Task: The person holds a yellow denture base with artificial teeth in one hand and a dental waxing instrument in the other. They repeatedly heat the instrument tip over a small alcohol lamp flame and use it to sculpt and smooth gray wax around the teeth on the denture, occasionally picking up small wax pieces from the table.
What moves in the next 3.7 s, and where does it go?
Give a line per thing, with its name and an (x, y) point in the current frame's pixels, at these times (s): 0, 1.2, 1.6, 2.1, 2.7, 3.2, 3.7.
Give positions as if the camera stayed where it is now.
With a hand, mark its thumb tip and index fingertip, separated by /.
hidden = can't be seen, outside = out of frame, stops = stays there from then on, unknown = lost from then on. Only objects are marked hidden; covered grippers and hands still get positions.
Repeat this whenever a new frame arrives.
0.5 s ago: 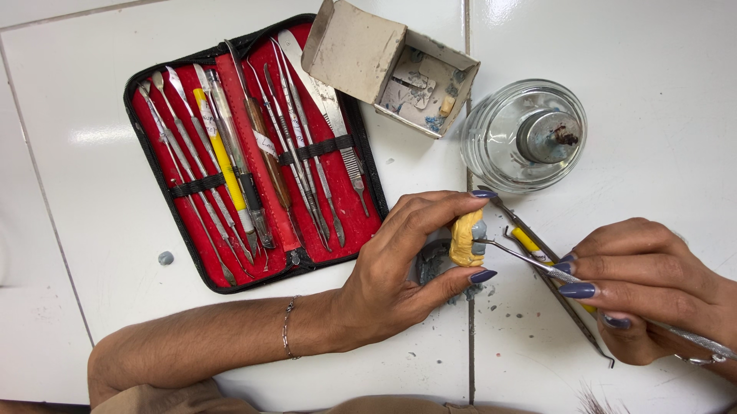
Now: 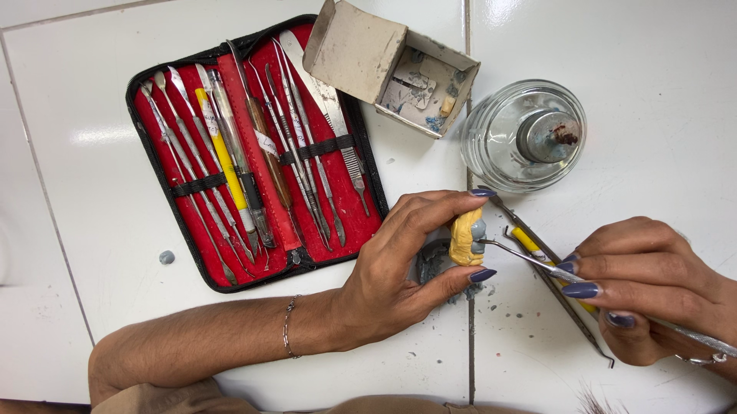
yellow denture model with gray wax teeth: (466, 239) (439, 213) (438, 239) (426, 213) (432, 209) (432, 205) (441, 238)
double-ended steel waxing instrument: (610, 299) (655, 229) (653, 223) (651, 259) (603, 222) (619, 208) (673, 192)
left hand: (480, 281)/(470, 208) (431, 246)/(441, 193) (400, 251)/(443, 222) (381, 237)/(414, 206) (388, 231)/(421, 187) (393, 228)/(426, 177) (395, 237)/(439, 217)
right hand: (613, 301)/(607, 290) (653, 256)/(648, 232) (661, 258)/(654, 233) (665, 259)/(628, 246) (534, 242)/(517, 242) (599, 222)/(568, 226) (699, 240)/(676, 200)

